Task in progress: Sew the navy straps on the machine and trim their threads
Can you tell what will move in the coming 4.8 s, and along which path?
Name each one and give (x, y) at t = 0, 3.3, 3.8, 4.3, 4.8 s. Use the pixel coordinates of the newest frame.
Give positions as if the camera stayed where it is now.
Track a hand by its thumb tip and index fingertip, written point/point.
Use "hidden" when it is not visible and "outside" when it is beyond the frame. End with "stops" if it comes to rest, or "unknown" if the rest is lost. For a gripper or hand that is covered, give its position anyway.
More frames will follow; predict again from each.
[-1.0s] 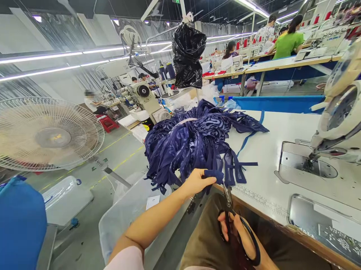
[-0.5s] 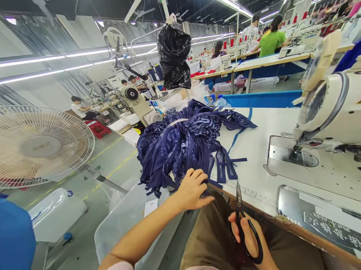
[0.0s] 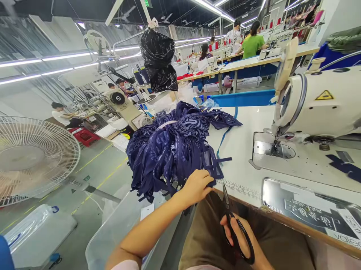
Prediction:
black-handled scissors: (231, 219) hidden hidden (225, 263) (212, 249)
tied bundle of navy straps: (171, 145) (179, 140) (178, 147) (178, 150) (178, 150)
left hand: (213, 188)/(213, 181) (186, 165)/(183, 161) (193, 178)/(198, 169) (186, 219)/(183, 217) (182, 228)/(179, 228)

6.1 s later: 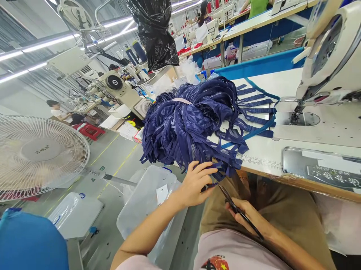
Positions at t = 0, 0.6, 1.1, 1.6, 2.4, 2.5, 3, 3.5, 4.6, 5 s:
black-handled scissors: (236, 208) (247, 201) (256, 206) (259, 214) (266, 210) (265, 210) (256, 202) (251, 198) (259, 197) (258, 194)
tied bundle of navy straps: (189, 122) (191, 120) (192, 120) (199, 121) (195, 121) (195, 122) stops
left hand: (214, 186)/(211, 188) (225, 184)/(228, 171) (235, 181)/(234, 181) (233, 197)/(235, 201) (221, 192)/(227, 196) (222, 192)/(227, 196) (220, 188)/(219, 187) (224, 180)/(227, 161) (238, 173)/(234, 176) (228, 171)/(220, 169)
right hand: (231, 214)/(229, 215) (242, 205)/(237, 205) (250, 214)/(248, 214) (255, 225)/(253, 222) (252, 216)/(269, 218) (251, 215)/(267, 216) (254, 207)/(250, 212) (251, 202)/(242, 205) (259, 204)/(253, 209) (259, 197)/(248, 201)

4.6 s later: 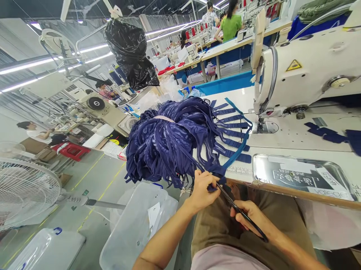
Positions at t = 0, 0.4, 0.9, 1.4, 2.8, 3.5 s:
black-handled scissors: (237, 208) (236, 205) (231, 203) (233, 204) hidden (204, 121)
tied bundle of navy straps: (171, 139) (170, 139) (170, 140) (171, 139) (150, 151) (155, 150)
teal fabric strip: (246, 139) (246, 139) (246, 139) (246, 139) (246, 139) (230, 165)
left hand: (217, 186)/(214, 190) (206, 186)/(199, 185) (208, 186)/(208, 173) (208, 183)/(212, 183) (108, 184)/(112, 181) (194, 196)/(197, 184)
right hand: (235, 216)/(235, 222) (236, 209)/(230, 213) (231, 204)/(227, 213) (233, 205)/(229, 219) unknown

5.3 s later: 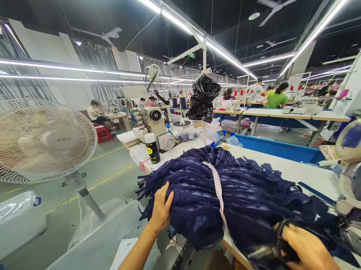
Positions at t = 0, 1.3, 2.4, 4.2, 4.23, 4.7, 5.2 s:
black-handled scissors: hidden outside outside outside outside outside (258, 266)
tied bundle of navy straps: (217, 195) (208, 166) (208, 169) (213, 165) stops
left hand: (172, 203)/(173, 193) (266, 237)/(274, 236) (203, 260)/(199, 263) (228, 236)/(229, 231) (229, 235)/(230, 231) (239, 229)/(241, 235) (238, 231)/(256, 234)

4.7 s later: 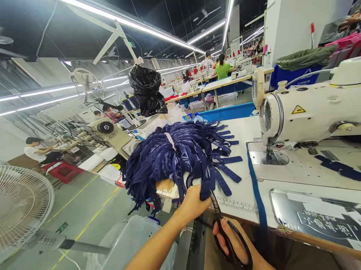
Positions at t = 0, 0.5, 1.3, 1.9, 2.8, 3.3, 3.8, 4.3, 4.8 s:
black-handled scissors: (222, 224) (224, 216) (241, 248) outside (242, 244) (269, 260) outside outside outside
tied bundle of navy straps: (171, 156) (169, 155) (173, 169) (176, 167) (174, 167) (176, 167) (175, 169) (170, 176) (172, 177)
left hand: (207, 197)/(209, 201) (204, 200)/(216, 195) outside/(218, 234) (226, 239)/(229, 238) (214, 215)/(206, 217) (230, 213)/(234, 211) (221, 232)/(212, 240) (198, 237)/(210, 251) (192, 232)/(202, 224)
right hand: (222, 219)/(215, 236) (224, 211)/(212, 226) unknown

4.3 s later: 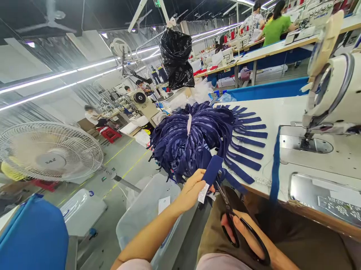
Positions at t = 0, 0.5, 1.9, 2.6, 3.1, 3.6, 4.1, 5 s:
black-handled scissors: (231, 214) (238, 218) (258, 228) (278, 232) (262, 231) (242, 204) (245, 198) (249, 181)
left hand: (208, 182)/(216, 193) (204, 178)/(213, 177) (219, 191)/(220, 195) (234, 186)/(235, 187) (236, 189)/(232, 198) (228, 174)/(235, 173) (230, 189)/(228, 166) (231, 151)/(230, 151)
right hand: (231, 217)/(223, 228) (234, 217)/(228, 226) (247, 228)/(243, 226) (266, 231)/(266, 231) (258, 244)/(251, 223) (241, 205)/(232, 217) (242, 196)/(231, 204) (253, 174)/(235, 187)

